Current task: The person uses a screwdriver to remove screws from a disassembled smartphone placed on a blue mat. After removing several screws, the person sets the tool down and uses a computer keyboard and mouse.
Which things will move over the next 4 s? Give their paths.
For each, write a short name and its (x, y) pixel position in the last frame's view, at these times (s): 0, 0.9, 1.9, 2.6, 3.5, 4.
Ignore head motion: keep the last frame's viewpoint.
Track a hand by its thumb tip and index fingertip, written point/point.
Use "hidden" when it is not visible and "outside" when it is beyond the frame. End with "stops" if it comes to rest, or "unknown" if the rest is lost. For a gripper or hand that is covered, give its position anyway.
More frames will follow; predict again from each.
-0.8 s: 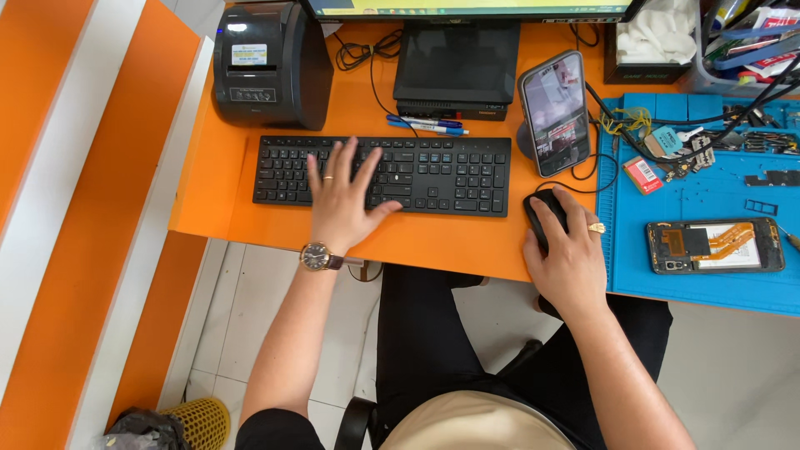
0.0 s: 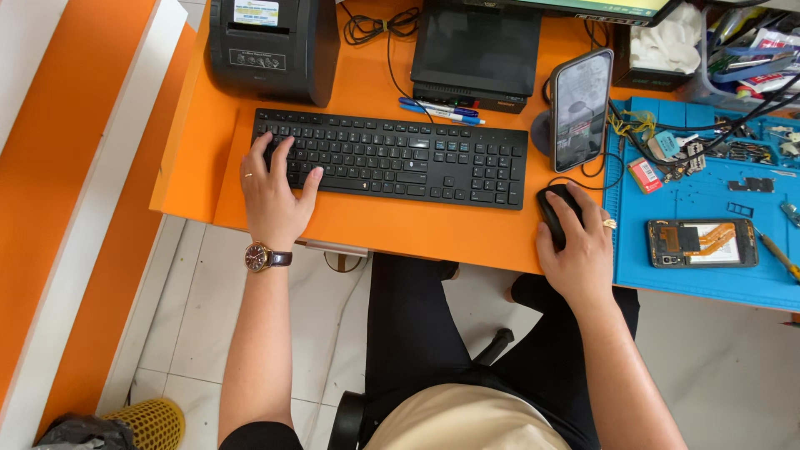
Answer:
left hand: (318, 169)/(291, 141) (323, 175)/(307, 148) (319, 175)/(314, 157) stops
right hand: (543, 222)/(549, 193) (334, 204)/(344, 172) (337, 183)/(355, 147) (354, 194)/(373, 154) (335, 185)/(353, 152) (323, 202)/(340, 181)

